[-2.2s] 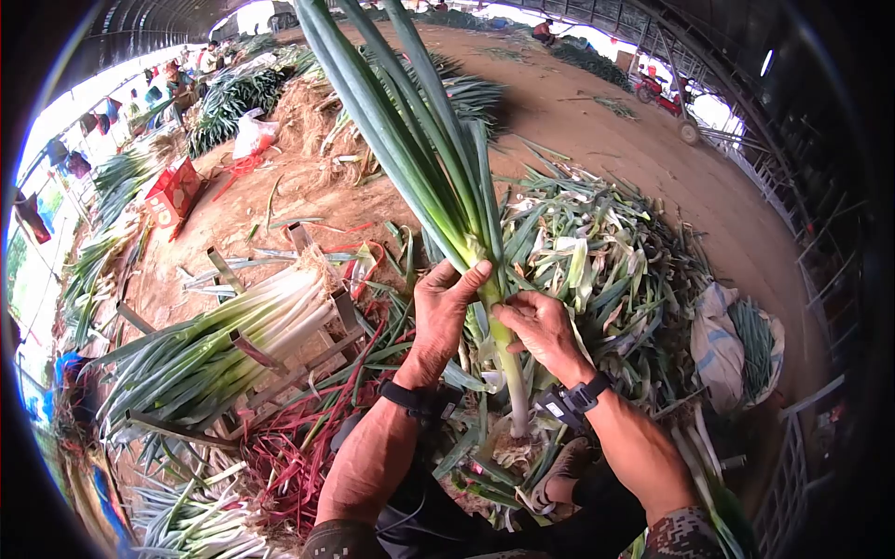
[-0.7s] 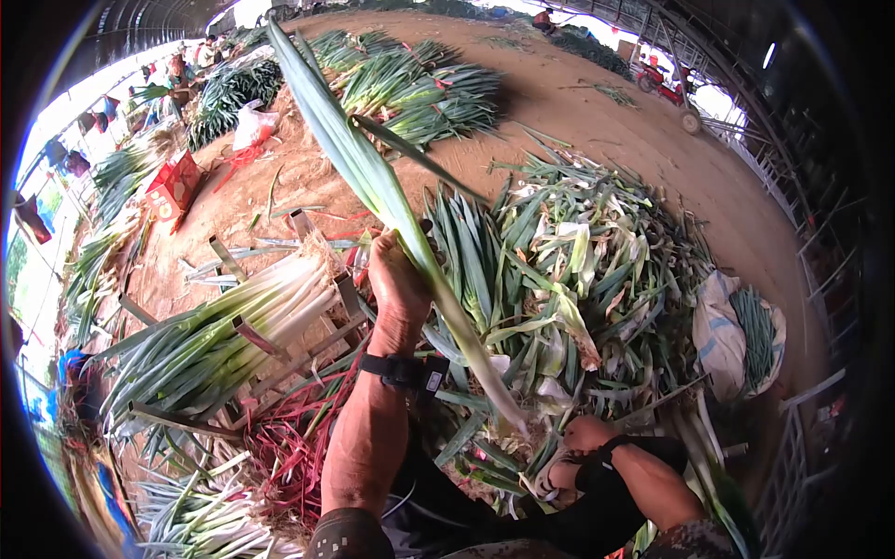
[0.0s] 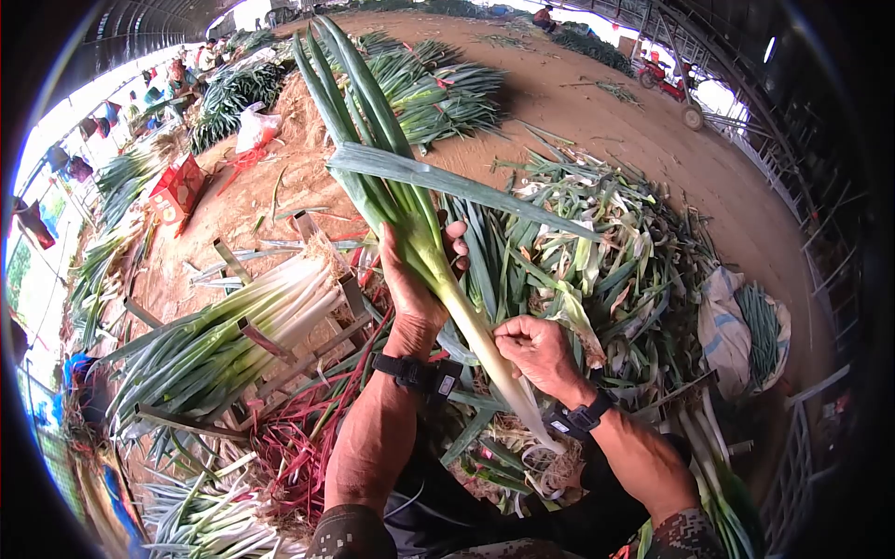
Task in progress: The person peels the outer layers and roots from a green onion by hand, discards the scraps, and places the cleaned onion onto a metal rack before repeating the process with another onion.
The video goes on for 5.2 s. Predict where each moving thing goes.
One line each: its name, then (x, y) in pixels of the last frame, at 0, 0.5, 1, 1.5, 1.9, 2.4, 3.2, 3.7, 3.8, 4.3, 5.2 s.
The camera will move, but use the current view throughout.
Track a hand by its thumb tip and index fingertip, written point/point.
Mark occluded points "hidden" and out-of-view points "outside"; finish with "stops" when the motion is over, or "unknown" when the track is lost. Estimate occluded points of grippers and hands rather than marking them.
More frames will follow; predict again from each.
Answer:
long green onion: (424, 252) (419, 249) (420, 249) (428, 247) (420, 253) (408, 251) (359, 239) (352, 243) (355, 241) (362, 240) (363, 233)
pale strip of onion skin: hidden hidden hidden hidden (527, 350) (529, 332) (565, 430) (591, 304) (580, 310) stops
left hand: (379, 224)/(436, 212) (365, 229)/(426, 229) (369, 228)/(429, 232) (376, 225)/(435, 230) (365, 223)/(426, 230) (353, 230)/(415, 227) (371, 222)/(379, 238) (350, 222)/(372, 214) (349, 221)/(375, 209) (366, 219)/(386, 211) (379, 217)/(396, 213)
right hand: (498, 342)/(495, 339) (493, 348)/(495, 338) (492, 348)/(489, 339) (493, 351)/(490, 343) (539, 338)/(535, 347) (540, 336)/(523, 357) (613, 423)/(602, 455) (609, 354)/(619, 312) (568, 371)/(564, 340) (519, 372)/(519, 364) (524, 378)/(522, 376)

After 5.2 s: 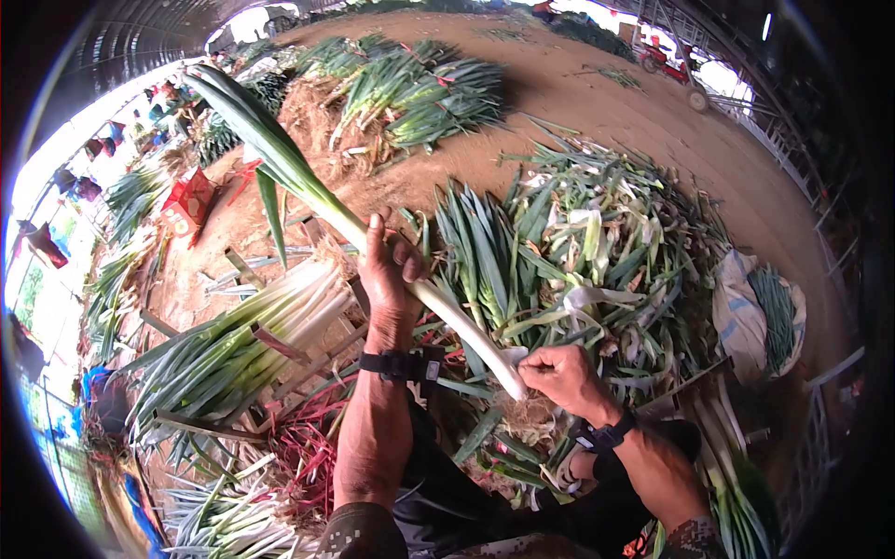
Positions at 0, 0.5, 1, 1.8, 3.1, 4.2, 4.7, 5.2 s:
long green onion: (359, 235) (348, 233) (354, 248) (355, 256) (381, 245) (385, 252) (374, 255) (352, 259)
left hand: (374, 218)/(392, 212) (334, 240)/(386, 229) (326, 242)/(377, 226) (321, 238)/(366, 219) (349, 230)/(405, 219) (370, 232)/(411, 224) (356, 232)/(385, 217) (330, 235)/(363, 223)
right hand: (526, 370)/(524, 368) (518, 376)/(516, 369) (511, 376)/(512, 371) (525, 379)/(517, 374) (511, 392)/(510, 385) (520, 396)/(517, 400) (510, 402)/(499, 360) (552, 423)/(550, 414)

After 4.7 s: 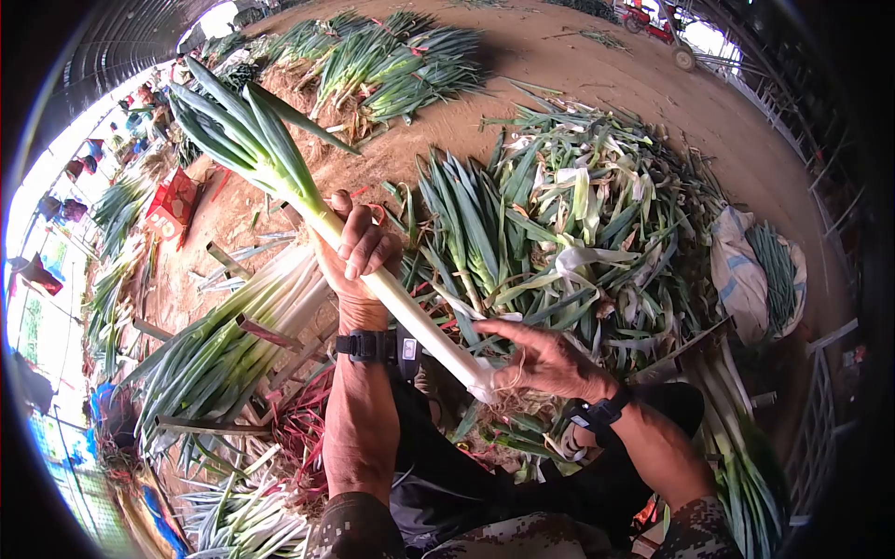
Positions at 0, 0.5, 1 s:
long green onion: (336, 231) (316, 237) (329, 232)
left hand: (318, 208)/(343, 189) (292, 215)/(322, 198) (304, 211)/(341, 193)
right hand: (496, 376)/(483, 331) (549, 393)/(547, 383) (480, 349)/(475, 347)

